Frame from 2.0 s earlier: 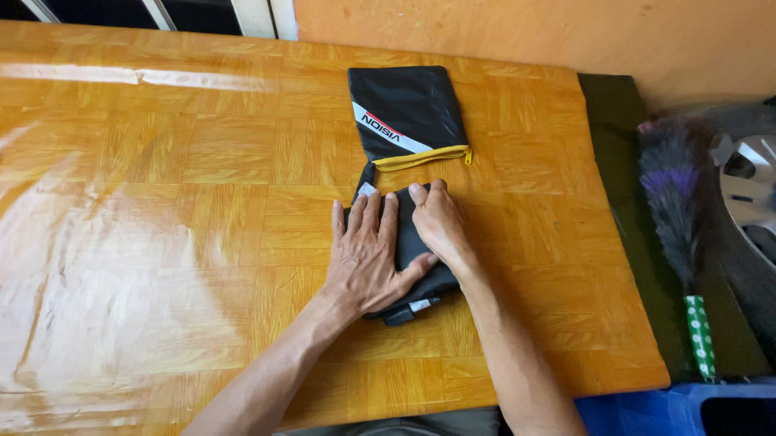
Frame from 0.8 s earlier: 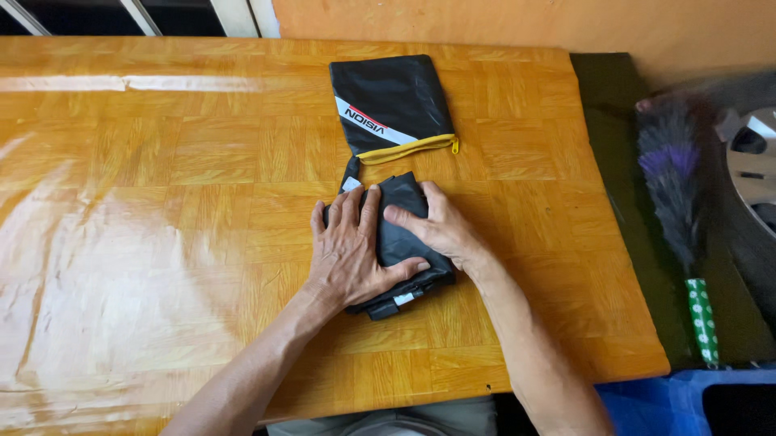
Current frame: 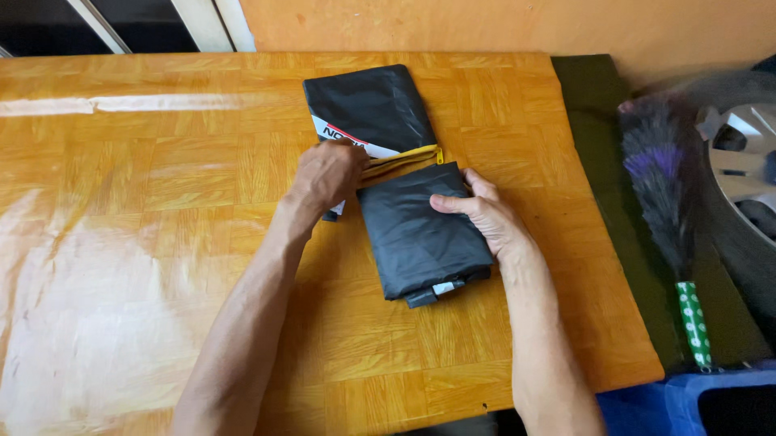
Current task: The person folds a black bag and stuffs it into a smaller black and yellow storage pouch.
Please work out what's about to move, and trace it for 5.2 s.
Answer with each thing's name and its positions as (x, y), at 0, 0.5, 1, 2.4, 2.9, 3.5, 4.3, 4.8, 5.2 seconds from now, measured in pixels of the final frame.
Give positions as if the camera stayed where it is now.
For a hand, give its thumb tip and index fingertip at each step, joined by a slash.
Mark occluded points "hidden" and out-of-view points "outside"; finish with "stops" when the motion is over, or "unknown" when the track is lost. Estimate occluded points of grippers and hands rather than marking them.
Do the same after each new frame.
folded black bag: (423, 233) (427, 220) (422, 223) (405, 253) (410, 197) (400, 196) (397, 206) hidden hidden
black pouch with yellow zipper: (370, 116) (381, 125) (378, 131) (373, 150) (424, 84) (423, 91) (409, 132) (409, 143) (405, 157)
left hand: (357, 167)/(357, 167) (367, 173)/(373, 167) (410, 167)/(405, 152) (426, 179)/(418, 184) (401, 175)/(374, 126) (388, 201)/(381, 149) (379, 202)/(380, 185) (393, 178)/(384, 148) (391, 187)/(386, 163)
right hand: (422, 203)/(435, 178) (428, 194)/(442, 160) (425, 190)/(456, 160) (420, 208)/(432, 185) (428, 167)/(475, 135) (436, 171)/(449, 148) (421, 190)/(444, 168) (425, 170)/(440, 145) (418, 185)/(441, 171)

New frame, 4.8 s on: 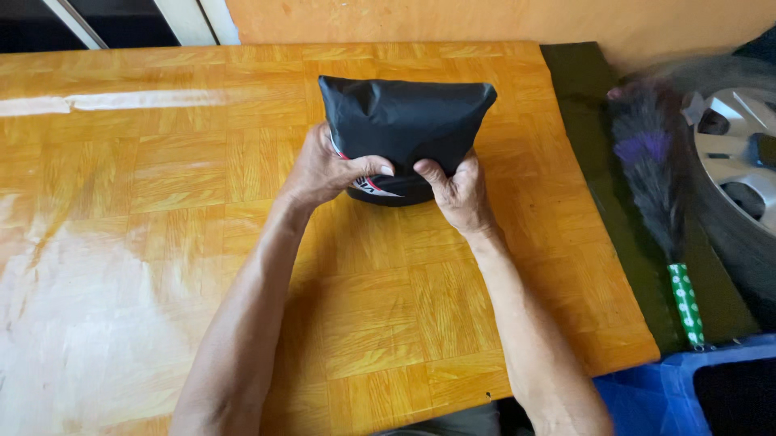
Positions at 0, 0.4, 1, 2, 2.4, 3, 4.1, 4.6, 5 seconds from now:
black pouch with yellow zipper: (404, 133) (400, 149) (396, 154) (387, 117) (389, 115) (387, 123) (404, 140) (402, 150) (399, 153)
left hand: (389, 170)/(379, 139) (388, 179)/(381, 155) (397, 182)/(385, 139) (384, 188)/(337, 125) (368, 175)/(341, 141) (365, 173)/(341, 159) (361, 189)/(365, 182) (372, 201)/(379, 192) (395, 157)/(374, 137)
right hand: (421, 161)/(435, 135) (414, 176)/(436, 162) (418, 161)/(435, 133) (402, 162)/(437, 129) (395, 174)/(431, 142) (405, 166)/(435, 161) (431, 138)/(448, 111) (386, 131)/(418, 106) (395, 136)/(419, 108)

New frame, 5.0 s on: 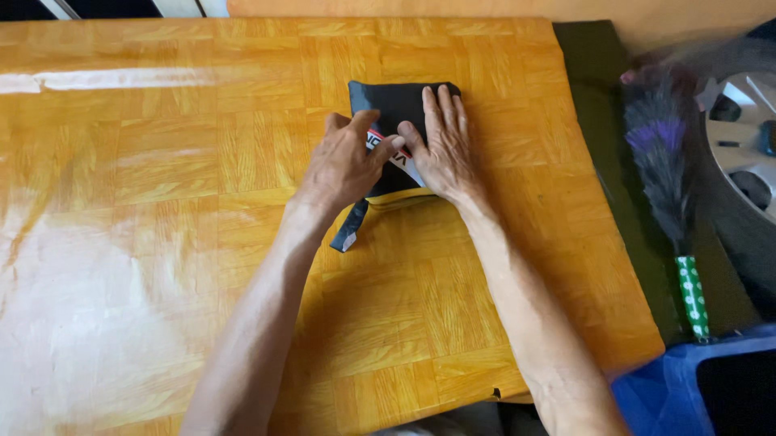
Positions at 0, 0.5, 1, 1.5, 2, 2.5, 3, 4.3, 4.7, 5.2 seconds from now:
black pouch with yellow zipper: (406, 139) (403, 117) (373, 152) (368, 154) (370, 144) (389, 144) (390, 148) (388, 159) (388, 152) (389, 153)
left hand: (403, 145)/(380, 122) (386, 100)/(355, 62) (411, 181)/(383, 113) (404, 180)/(344, 103) (328, 95)/(325, 109) (364, 110)/(314, 94) (362, 200)/(347, 181) (347, 228)/(351, 218) (344, 213)/(347, 210) (353, 220)/(351, 220)
right hand: (402, 121)/(427, 90) (428, 117)/(419, 88) (430, 115)/(432, 88) (381, 125)/(406, 98) (384, 118)/(403, 97) (412, 110)/(437, 77) (408, 124)/(395, 101) (334, 156)/(340, 123) (360, 214)/(341, 169) (351, 223)/(330, 159)

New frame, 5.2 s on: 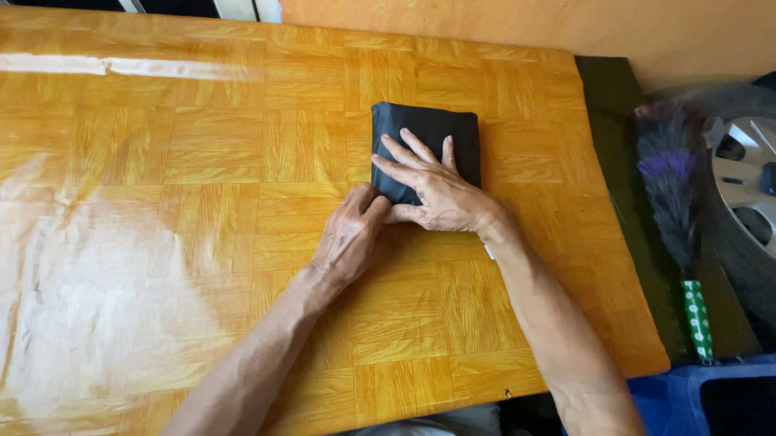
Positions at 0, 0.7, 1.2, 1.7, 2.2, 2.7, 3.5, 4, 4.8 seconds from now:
left hand: (385, 218)/(383, 218) (416, 201)/(408, 166) (417, 168)/(397, 123) (405, 149)/(396, 122) (404, 151)/(377, 123) (412, 145)/(365, 103) (418, 160)/(407, 119) (414, 194)/(403, 131) (420, 235)/(402, 128)
right hand: (385, 220)/(371, 159) (384, 177)/(407, 113) (392, 184)/(425, 118) (379, 183)/(425, 119) (421, 133)/(436, 111) (451, 108)/(467, 101) (412, 139)/(416, 108) (398, 145)/(405, 120) (404, 150)/(422, 116)

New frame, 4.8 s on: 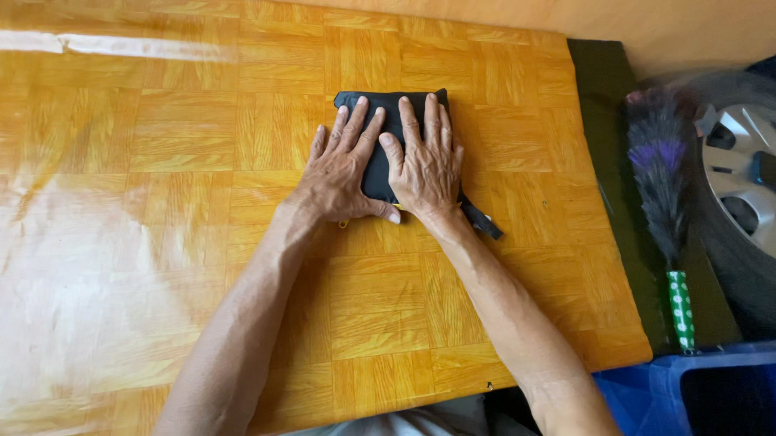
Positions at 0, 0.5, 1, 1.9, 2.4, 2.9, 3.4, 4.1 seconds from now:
black pouch with yellow zipper: (395, 151) (395, 151) (409, 133) (407, 137) (409, 151) (408, 157) (412, 143) (419, 126)
left hand: (401, 226)/(382, 113) (397, 225)/(394, 117) (391, 187)/(396, 130) (371, 144)/(352, 117) (417, 203)/(361, 124) (376, 123)/(347, 123) (392, 159)/(377, 113) (402, 177)/(374, 116)
right hand: (384, 136)/(404, 100) (390, 143)/(404, 104) (405, 202)/(420, 127) (426, 165)/(446, 115) (426, 167)/(425, 133) (396, 187)/(408, 138) (390, 172)/(398, 139) (390, 197)/(404, 195)

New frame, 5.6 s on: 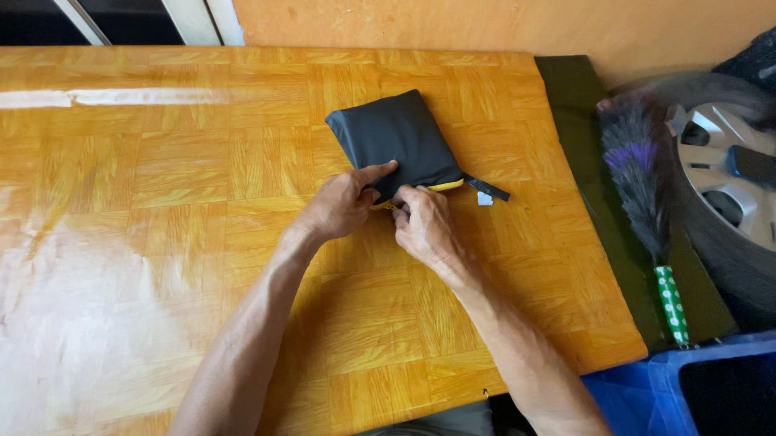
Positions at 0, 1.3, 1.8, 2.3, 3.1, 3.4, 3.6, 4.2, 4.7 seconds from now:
black pouch with yellow zipper: (394, 147) (362, 143) (362, 145) (360, 146) (358, 149) (357, 149) (358, 152) (361, 173) (401, 185)
left hand: (375, 193)/(394, 164) (370, 191)/(373, 158) (365, 194)/(372, 161) (362, 194)/(370, 164) (354, 197)/(366, 168) (350, 200)/(364, 170) (344, 203)/(361, 174) (330, 140)/(303, 151) (384, 148)/(364, 141)
right hand: (397, 208)/(393, 203) (401, 201)/(402, 186) (403, 200)/(401, 183) (408, 194)/(403, 182) (422, 188)/(410, 181) (432, 186)/(423, 179) (445, 181)/(437, 177) (415, 151)/(408, 160) (427, 153)/(429, 166)

